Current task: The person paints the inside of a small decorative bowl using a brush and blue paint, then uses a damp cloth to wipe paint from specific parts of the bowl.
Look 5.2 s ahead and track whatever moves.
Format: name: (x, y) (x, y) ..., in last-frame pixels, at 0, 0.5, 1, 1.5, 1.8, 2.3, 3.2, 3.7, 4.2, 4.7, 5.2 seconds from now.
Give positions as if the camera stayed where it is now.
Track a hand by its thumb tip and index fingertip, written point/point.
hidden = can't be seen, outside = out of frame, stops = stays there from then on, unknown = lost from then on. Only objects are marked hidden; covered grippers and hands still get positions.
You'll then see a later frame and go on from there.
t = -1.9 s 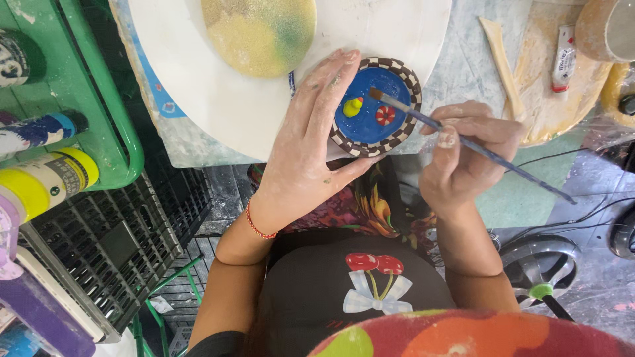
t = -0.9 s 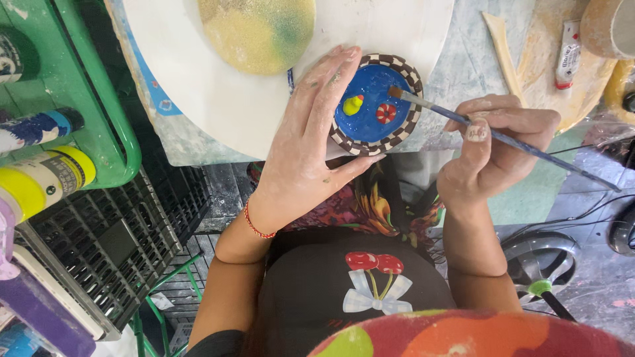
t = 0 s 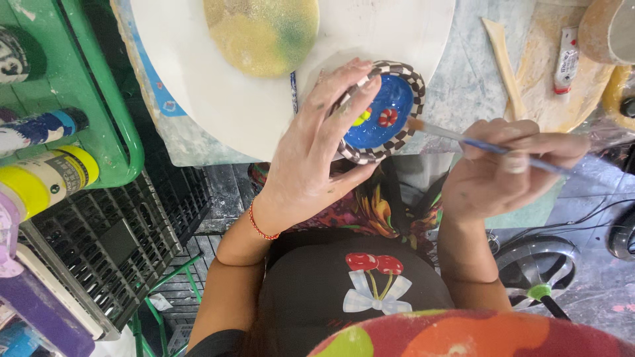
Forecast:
small blue bowl with checkered rim: (379, 111) (386, 127) (385, 121) (387, 119) (388, 119) (386, 118) (395, 167) (392, 174) (390, 179) (389, 181) (386, 183)
flat paintbrush with blue handle: (516, 157) (546, 146) (461, 213) (427, 220) (450, 228) (441, 217) (515, 161) (512, 162) (513, 167) (514, 166) (504, 181)
left hand: (377, 164)/(371, 88) (383, 176)/(361, 117) (382, 170)/(373, 125) (388, 168)/(377, 124) (386, 169)/(374, 121) (383, 166)/(368, 121) (376, 220)/(381, 132) (367, 232)/(385, 140) (362, 234)/(389, 142) (359, 237)/(392, 147) (358, 239)/(389, 149)
right hand: (518, 141)/(531, 140) (562, 140)/(540, 151) (444, 202)/(471, 204) (412, 203)/(426, 208) (432, 210)/(449, 216) (423, 196)/(431, 195) (504, 148)/(522, 147) (515, 154)/(522, 149) (522, 160)/(526, 146) (526, 151)/(529, 149) (505, 168)/(513, 160)

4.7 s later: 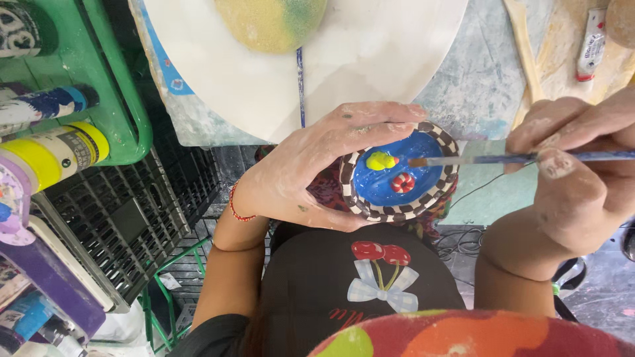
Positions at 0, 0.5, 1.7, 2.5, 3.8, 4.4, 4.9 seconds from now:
small blue bowl with checkered rim: (399, 172) (395, 173) (394, 176) (393, 175) (403, 138) stops
flat paintbrush with blue handle: (534, 159) (522, 174) (525, 163) (515, 187) (531, 194) (533, 204) (537, 199)
left hand: (365, 229)/(403, 135) (364, 230)/(400, 137) (364, 232)/(400, 143) (363, 229)/(398, 141) (386, 192)/(407, 113) (390, 188)/(411, 119) (390, 189)/(411, 124)
right hand: (549, 142)/(552, 140) (525, 160)/(533, 151) (535, 149)/(543, 143) (515, 179)/(539, 170) (536, 176)/(519, 174) (532, 180)/(528, 179) (544, 177)/(579, 168)

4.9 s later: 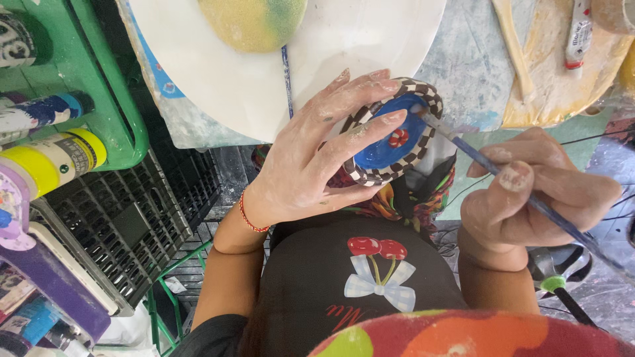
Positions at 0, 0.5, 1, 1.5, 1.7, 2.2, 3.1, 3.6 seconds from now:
small blue bowl with checkered rim: (392, 132) (390, 129) (391, 130) (394, 132) (395, 134) (391, 130) (371, 112) (360, 92)
flat paintbrush with blue handle: (524, 193) (523, 194) (523, 192) (526, 194) (526, 185) (529, 193) (533, 171) (516, 148)
left hand: (381, 187)/(395, 121) (381, 186)/(392, 119) (383, 185)/(396, 122) (383, 186)/(406, 120) (381, 187)/(406, 123) (384, 180)/(401, 119) (374, 158)/(373, 78) (362, 145)/(355, 53)
right hand: (529, 171)/(564, 162) (515, 165)/(539, 163) (516, 163)/(540, 161) (529, 173)/(554, 167) (520, 159)/(547, 159) (523, 161)/(552, 158) (565, 154)/(568, 153) (540, 123)/(524, 148)

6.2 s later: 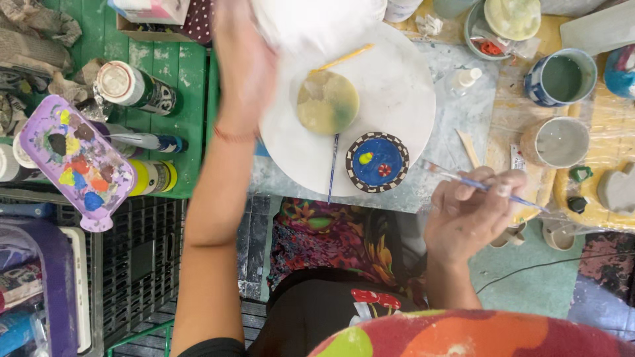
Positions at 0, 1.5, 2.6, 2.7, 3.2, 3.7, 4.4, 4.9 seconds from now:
flat paintbrush with blue handle: (483, 187) (463, 264) (482, 240) (475, 244) (403, 258) (430, 262) (465, 224) (423, 234)
white wiping cloth: hidden (430, 207) (412, 210) (397, 201) (355, 242) (376, 258) (345, 189) (345, 195)
right hand: (506, 182)/(493, 188) (463, 268)/(490, 264) (406, 237)/(447, 248) (392, 228)/(425, 256) (355, 255)/(387, 267) (379, 270)/(412, 273) (461, 222)/(468, 212) (403, 220)/(414, 223)

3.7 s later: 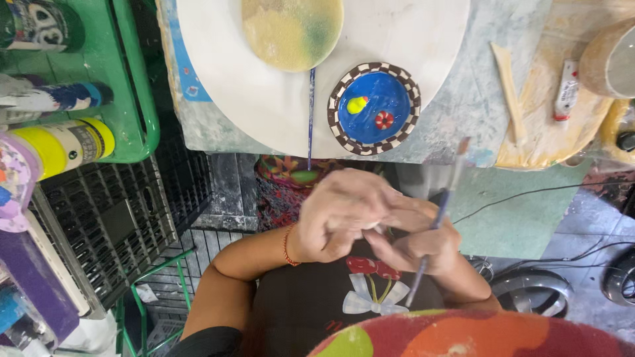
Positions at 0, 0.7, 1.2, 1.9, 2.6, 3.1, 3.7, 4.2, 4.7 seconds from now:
small blue bowl with checkered rim: (374, 108) (361, 91) (365, 93) (371, 98) (375, 101) (378, 105) (381, 107) (409, 85) (409, 85)
flat paintbrush with blue handle: (438, 222) (490, 175) (431, 190) (434, 184) (462, 160) (464, 149) (469, 155) (482, 146) (466, 213)
white wiping cloth: (371, 225) (327, 136) (328, 143) (331, 142) (332, 144) (332, 145) (333, 145) (333, 139) (325, 130)
left hand: (358, 225)/(374, 203) (382, 157)/(337, 77) (377, 155)/(336, 76) (374, 156)/(335, 80) (368, 158)/(336, 81) (372, 157)/(338, 82) (367, 158)/(339, 81) (374, 172)/(337, 81) (302, 120)/(337, 81)
right hand: (374, 233)/(415, 236) (485, 176)/(493, 158) (405, 173)/(418, 172) (406, 159)/(412, 169) (435, 143)/(450, 144) (439, 134)/(452, 135) (451, 135)/(460, 147) (503, 141)/(503, 123) (479, 212)/(486, 194)

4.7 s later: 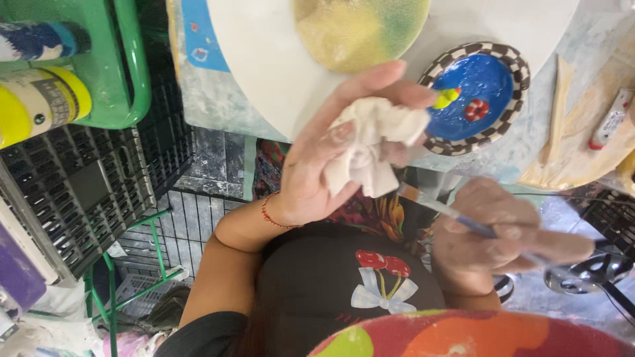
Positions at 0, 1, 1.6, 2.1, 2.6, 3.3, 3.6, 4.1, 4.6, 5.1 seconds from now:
flat paintbrush with blue handle: (506, 241) (474, 250) (566, 187) (534, 180) (521, 195) (511, 209) (510, 213) (546, 207) (486, 222) (448, 209)
white wiping cloth: (369, 142) (374, 137) (371, 128) (375, 125) (373, 121) stops
left hand: (346, 129)/(389, 75) (346, 127)/(385, 65) (349, 122)/(373, 66) (351, 119)/(376, 62) (349, 118)/(371, 58) (348, 116)/(369, 55) (348, 115)/(368, 55) (346, 116)/(369, 56) (336, 105)/(373, 55) (341, 102)/(387, 48)
right hand: (522, 243)/(535, 224) (461, 245)/(487, 241) (541, 163)/(564, 151) (510, 150)/(512, 145) (502, 157)/(507, 166) (491, 167)/(496, 180) (486, 171)/(495, 184) (532, 179)/(529, 177) (483, 217)/(505, 200) (434, 199)/(447, 191)

